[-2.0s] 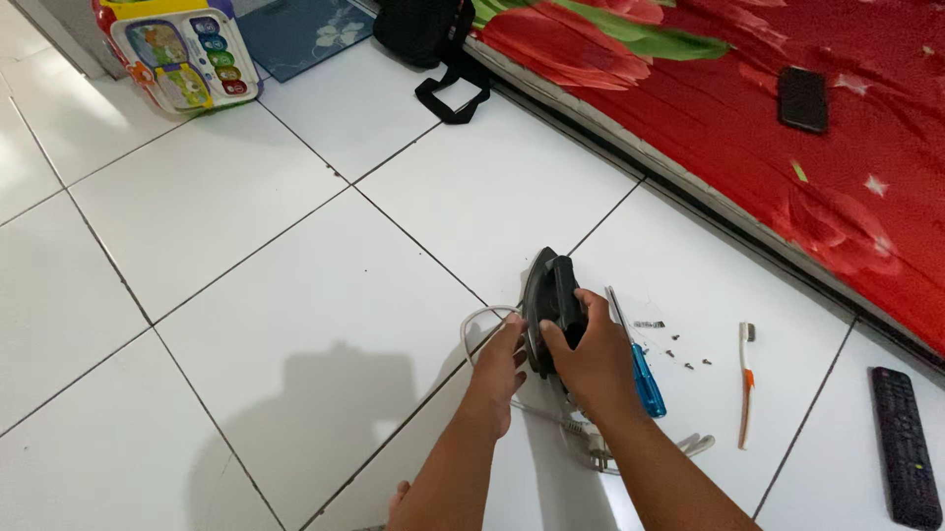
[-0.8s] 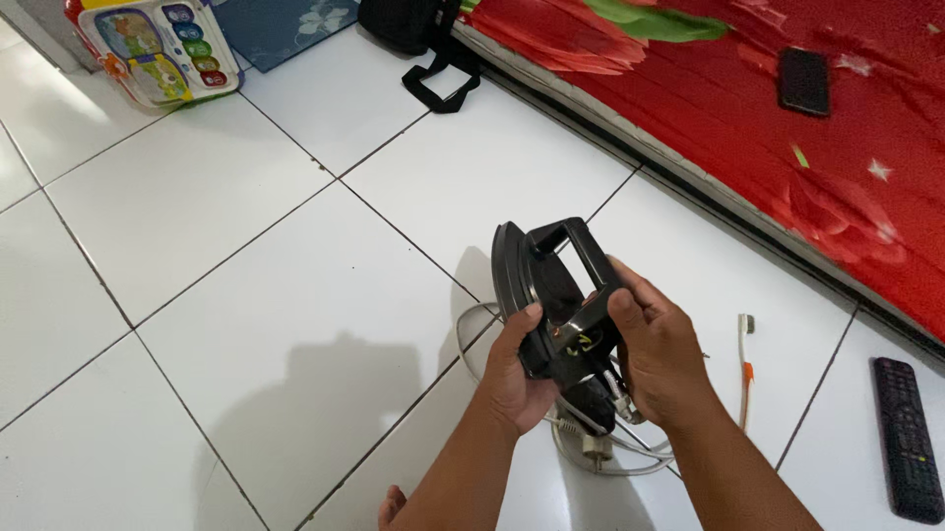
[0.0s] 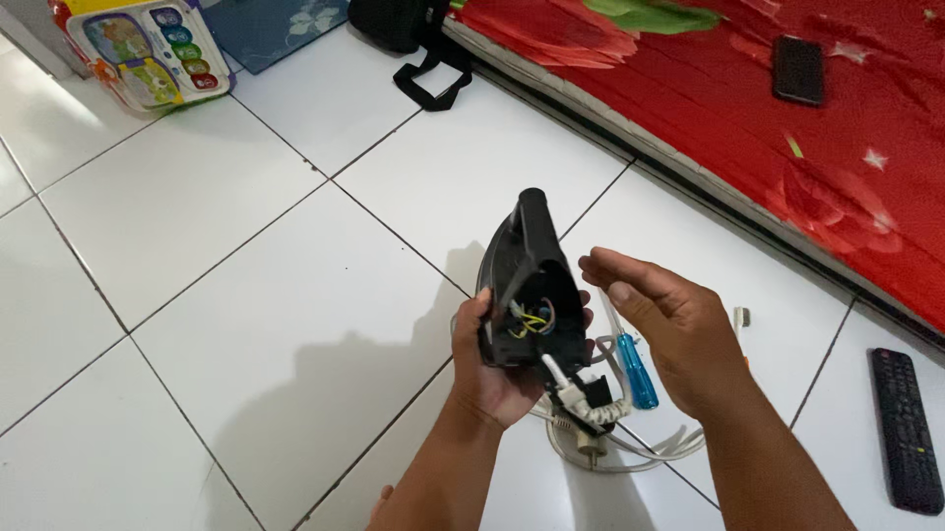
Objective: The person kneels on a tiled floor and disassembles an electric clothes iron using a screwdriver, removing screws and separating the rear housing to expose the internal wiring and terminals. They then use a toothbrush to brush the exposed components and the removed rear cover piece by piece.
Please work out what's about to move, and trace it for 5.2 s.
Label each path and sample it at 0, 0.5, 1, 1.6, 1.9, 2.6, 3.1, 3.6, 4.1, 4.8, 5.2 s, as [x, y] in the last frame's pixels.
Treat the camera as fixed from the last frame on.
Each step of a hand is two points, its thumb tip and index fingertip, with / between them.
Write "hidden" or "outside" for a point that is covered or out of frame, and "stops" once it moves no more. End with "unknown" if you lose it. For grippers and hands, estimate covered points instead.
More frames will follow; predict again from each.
black clothes iron: [529, 288] [524, 289] [532, 292] [556, 293] [570, 302] [560, 305] [538, 288] [543, 288] [544, 288] [532, 275] [534, 274]
left hand: [481, 288]/[558, 276] [470, 294]/[549, 282] [498, 319]/[557, 295] [541, 348]/[559, 289] [554, 352]/[568, 288] [540, 338]/[575, 318] [501, 323]/[556, 301] [501, 318]/[560, 294] [500, 309]/[563, 298] [491, 312]/[543, 291] [491, 309]/[549, 279]
right hand: [614, 289]/[599, 258] [572, 342]/[573, 283] [607, 308]/[574, 284] [579, 298]/[599, 289] [611, 284]/[614, 310] [647, 265]/[600, 288] [599, 339]/[586, 297] [609, 340]/[590, 295] [599, 328]/[578, 291] [598, 325]/[581, 279] [598, 337]/[578, 290]

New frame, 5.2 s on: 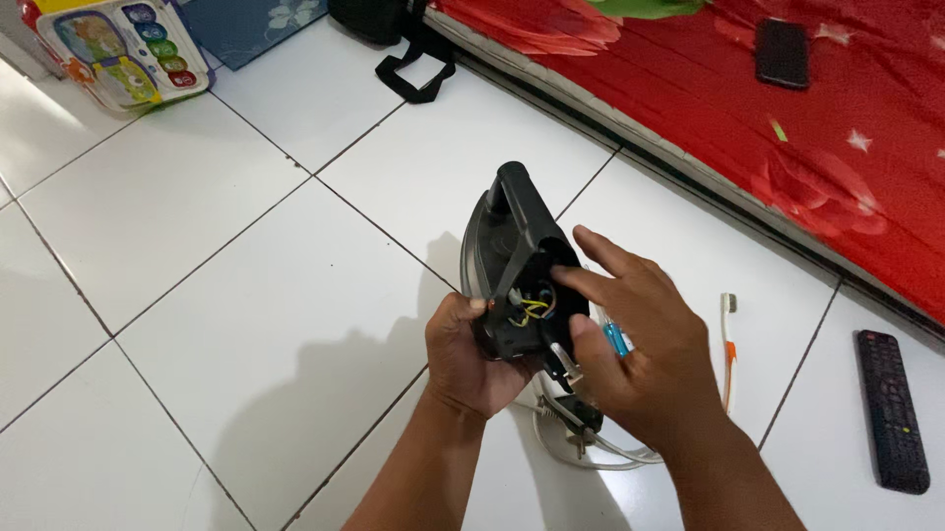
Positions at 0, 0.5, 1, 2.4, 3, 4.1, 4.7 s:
black clothes iron: [520, 265] [525, 269] [512, 255] [521, 265] [529, 268] [553, 283] [552, 280]
left hand: [478, 302]/[536, 270] [481, 297]/[540, 277] [487, 304]/[530, 271] [484, 314]/[544, 270] [537, 325]/[508, 256] [557, 326]/[500, 237] [539, 289]/[536, 253]
right hand: [583, 327]/[563, 281] [572, 319]/[557, 279] [550, 325]/[558, 304] [610, 294]/[595, 274] [598, 265]/[597, 244] [618, 267]/[620, 243] [647, 247]/[623, 243]

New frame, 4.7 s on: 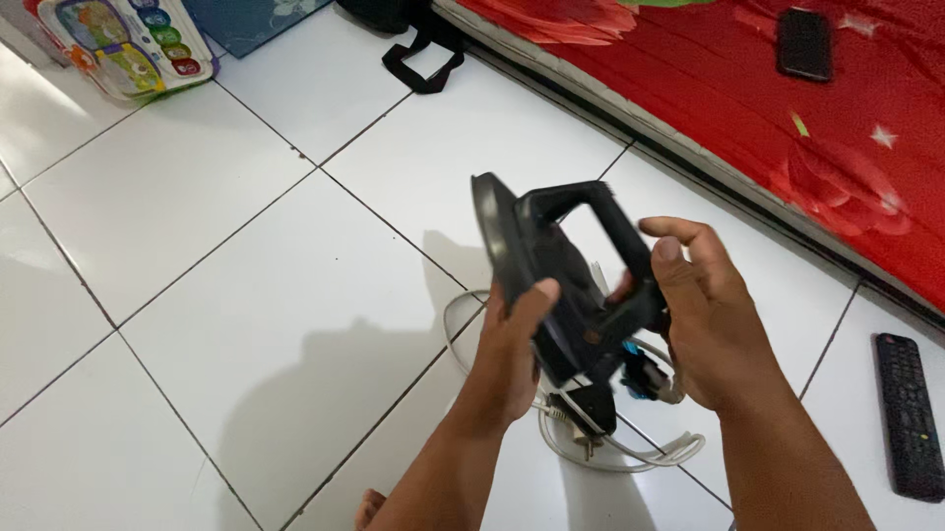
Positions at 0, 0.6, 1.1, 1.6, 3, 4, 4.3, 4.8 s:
black clothes iron: [561, 277] [521, 259] [524, 257] [516, 226] [573, 298] [545, 291] [541, 289] [535, 287]
left hand: [548, 287]/[545, 249] [485, 257]/[538, 254] [515, 264]/[548, 263] [485, 259]/[480, 232] [562, 339]/[530, 252] [502, 305]/[544, 266] [481, 284]/[541, 284] [473, 280]/[540, 278]
right hand: [661, 245]/[634, 240] [549, 333]/[574, 290] [591, 294]/[595, 281] [613, 287]/[610, 271] [595, 312]/[626, 246] [731, 249]/[622, 251] [641, 315]/[610, 258] [588, 316]/[579, 269]

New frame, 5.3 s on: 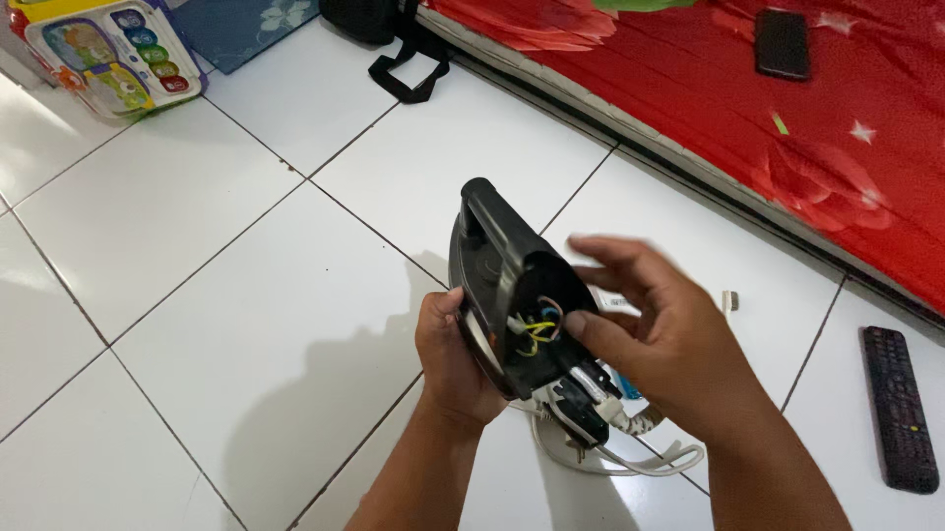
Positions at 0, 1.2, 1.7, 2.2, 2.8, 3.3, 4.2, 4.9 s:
black clothes iron: [520, 289] [519, 289] [507, 276] [496, 266] [506, 275] [523, 282] [523, 290] [530, 290]
left hand: [455, 283]/[520, 279] [465, 286]/[537, 267] [448, 278]/[510, 256] [440, 280]/[497, 255] [449, 276]/[508, 258] [463, 278]/[527, 266] [470, 278]/[536, 282] [478, 282]/[543, 278]
right hand: [573, 313]/[573, 255] [588, 355]/[576, 341] [605, 378]/[596, 358] [568, 364]/[593, 303] [628, 338]/[622, 322] [610, 329]/[599, 270] [586, 356]/[576, 337] [570, 349]/[573, 328]

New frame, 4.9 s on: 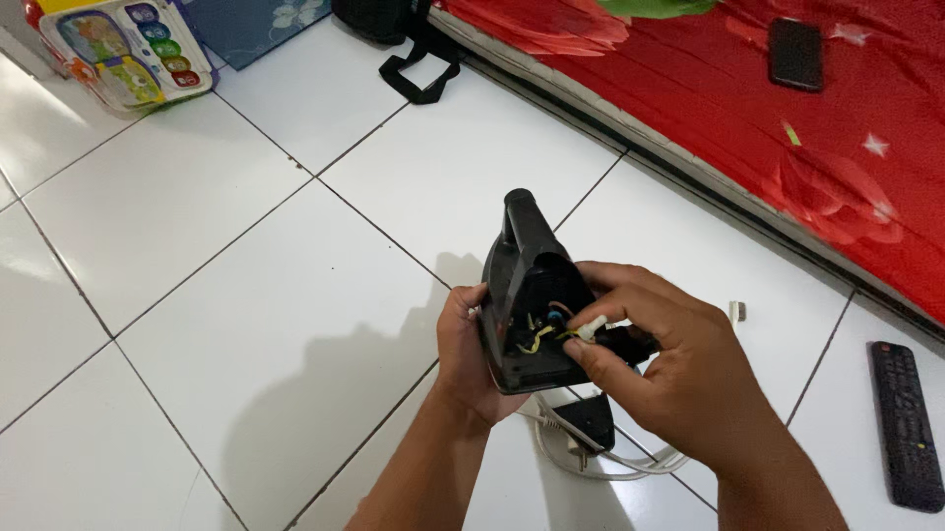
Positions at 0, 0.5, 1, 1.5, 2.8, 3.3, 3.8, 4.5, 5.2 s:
black clothes iron: [534, 295] [540, 291] [563, 307] [569, 316] [494, 322] [496, 322] [498, 311] [498, 294] [495, 271]
blue-handled screwdriver: [621, 355] [621, 355] [621, 355] [621, 355] [614, 336] [615, 339] [615, 324] [596, 356] [596, 356]
white and orange toothbrush: [737, 313] [737, 313] [737, 313] [737, 313] [737, 313] [737, 313] [737, 313] [737, 313] [709, 316]
left hand: [483, 285]/[548, 283] [488, 294]/[549, 279] [547, 341]/[521, 255] [530, 322]/[528, 266] [461, 293]/[494, 291] [470, 272]/[510, 284] [452, 282]/[492, 281] [448, 273]/[493, 272] [438, 262]/[516, 237]
right hand: [574, 356]/[578, 335] [627, 292]/[609, 271] [621, 293]/[632, 245] [668, 272]/[641, 242] [615, 377]/[628, 337] [612, 372]/[633, 335] [619, 361]/[629, 336] [673, 350]/[690, 341] [719, 348]/[731, 315]

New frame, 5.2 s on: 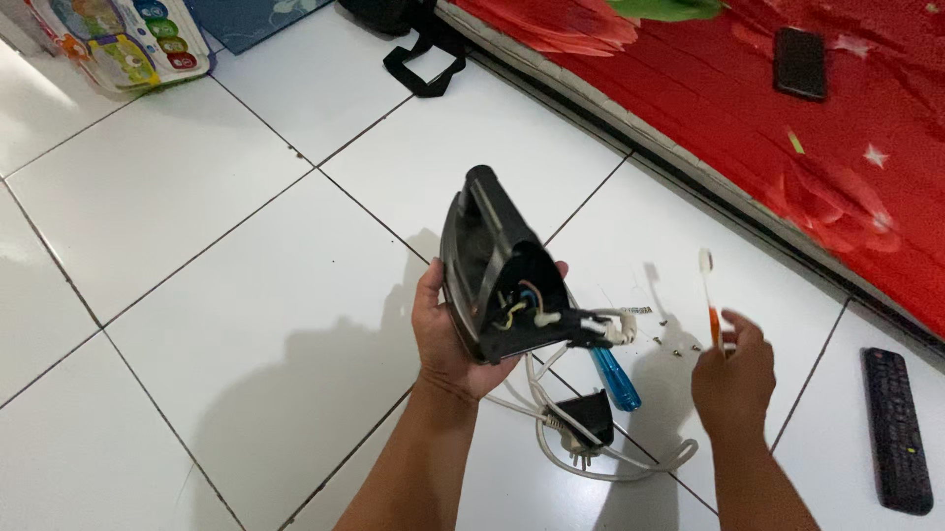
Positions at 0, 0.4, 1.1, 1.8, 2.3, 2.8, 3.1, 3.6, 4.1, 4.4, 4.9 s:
black clothes iron: [499, 268] [507, 265] [475, 248] [522, 268] [460, 245] [451, 244] [450, 245] [452, 242] [460, 247] [465, 250] [475, 251]
white and orange toothbrush: [715, 320] hidden hidden [659, 281] [613, 343] [607, 330] hidden [627, 323] [594, 363] [590, 373] hidden
left hand: [441, 258]/[521, 235] [447, 261]/[528, 243] [415, 248]/[486, 216] [463, 268]/[531, 250] [406, 259]/[466, 221] [400, 261]/[448, 220] [396, 262]/[449, 222] [400, 258]/[456, 218] [407, 265]/[464, 229] [406, 261]/[462, 219] [420, 264]/[484, 232]
right hand: [713, 351]/[726, 319] [680, 304]/[678, 284] [668, 299]/[681, 292] [604, 298]/[609, 303] [618, 354]/[617, 353] [610, 347]/[614, 350] [643, 333]/[647, 329] [630, 355]/[633, 364] [611, 374]/[612, 385] [610, 366]/[606, 373] [665, 320]/[671, 315]

